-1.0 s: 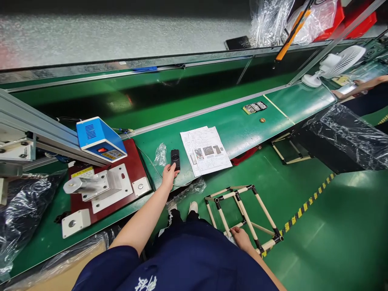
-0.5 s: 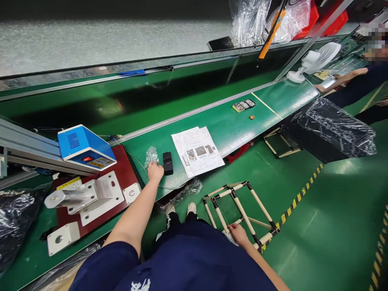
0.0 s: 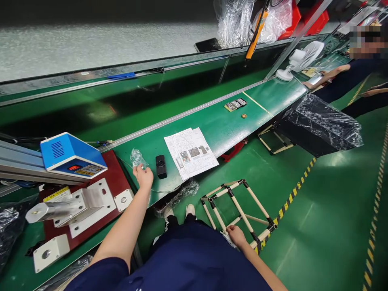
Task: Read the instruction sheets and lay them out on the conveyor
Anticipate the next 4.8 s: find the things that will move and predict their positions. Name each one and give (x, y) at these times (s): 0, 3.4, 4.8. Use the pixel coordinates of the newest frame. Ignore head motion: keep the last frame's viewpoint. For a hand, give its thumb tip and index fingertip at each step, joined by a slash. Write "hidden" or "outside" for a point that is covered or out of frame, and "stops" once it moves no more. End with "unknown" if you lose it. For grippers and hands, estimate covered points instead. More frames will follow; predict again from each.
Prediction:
stack of instruction sheets with round part photo: (193, 153) (217, 154) (171, 142)
instruction sheet with row of four photos: (172, 151) (182, 161) (200, 146)
white cloth: hidden (218, 188) (205, 173)
left hand: (147, 169)/(142, 165) (179, 174)/(175, 172) (167, 160)/(164, 160)

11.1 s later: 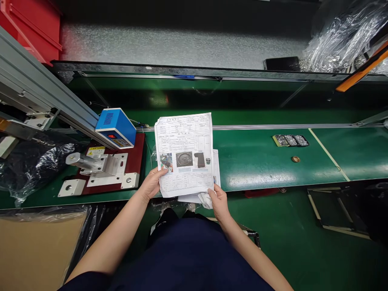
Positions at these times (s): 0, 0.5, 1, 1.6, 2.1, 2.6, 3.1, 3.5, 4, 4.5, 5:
left hand: (170, 169)/(171, 166) (170, 169)/(172, 166) (170, 169)/(171, 166) (170, 169)/(171, 165) (169, 167)/(170, 166) (164, 162)/(171, 163) (161, 160)/(170, 159) stops

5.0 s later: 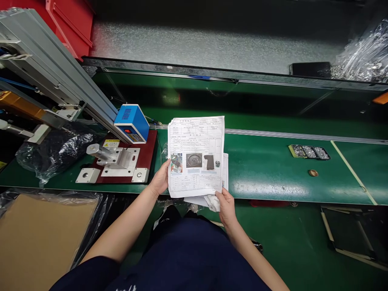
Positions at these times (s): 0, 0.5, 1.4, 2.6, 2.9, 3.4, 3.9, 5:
left hand: (171, 159)/(180, 159) (171, 160)/(180, 161) (171, 165)/(179, 165) (180, 175)/(180, 169) (180, 174)/(180, 169) stops

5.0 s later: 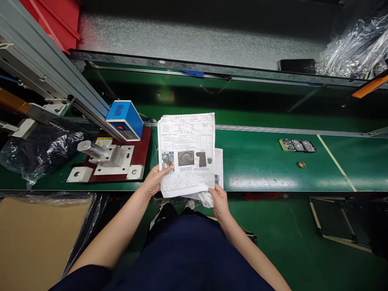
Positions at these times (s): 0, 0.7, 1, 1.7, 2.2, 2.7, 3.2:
stack of instruction sheets with round part photo: (187, 155) (186, 155) (179, 152) (151, 136) (147, 139) (146, 140) (150, 140)
instruction sheet with row of four photos: (219, 168) (219, 168) (219, 168) (208, 172) (208, 172) (212, 172) (218, 171)
white cloth: (206, 200) (206, 199) (205, 200) (217, 210) (220, 209) (223, 208) (226, 207)
left hand: (172, 167)/(174, 165) (173, 166)/(174, 164) (167, 164)/(167, 163) (150, 159)/(144, 153) (146, 162)/(141, 156) (145, 163)/(140, 158) (148, 162)/(143, 156)
right hand: (209, 187)/(206, 182) (208, 187)/(206, 181) (206, 189)/(204, 185) (217, 197)/(217, 199) (220, 196)/(221, 199) (224, 196)/(224, 199) (228, 196)/(228, 199)

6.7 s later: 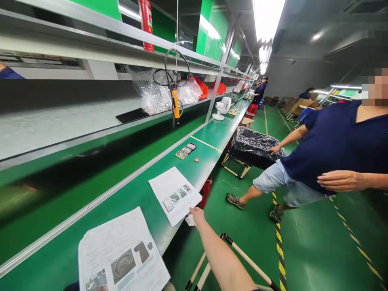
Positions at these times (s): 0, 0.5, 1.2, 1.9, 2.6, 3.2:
stack of instruction sheets with round part photo: hidden hidden (116, 260) (109, 253) stops
white cloth: (190, 219) (192, 239) (197, 277) (192, 245) (185, 223) (185, 230)

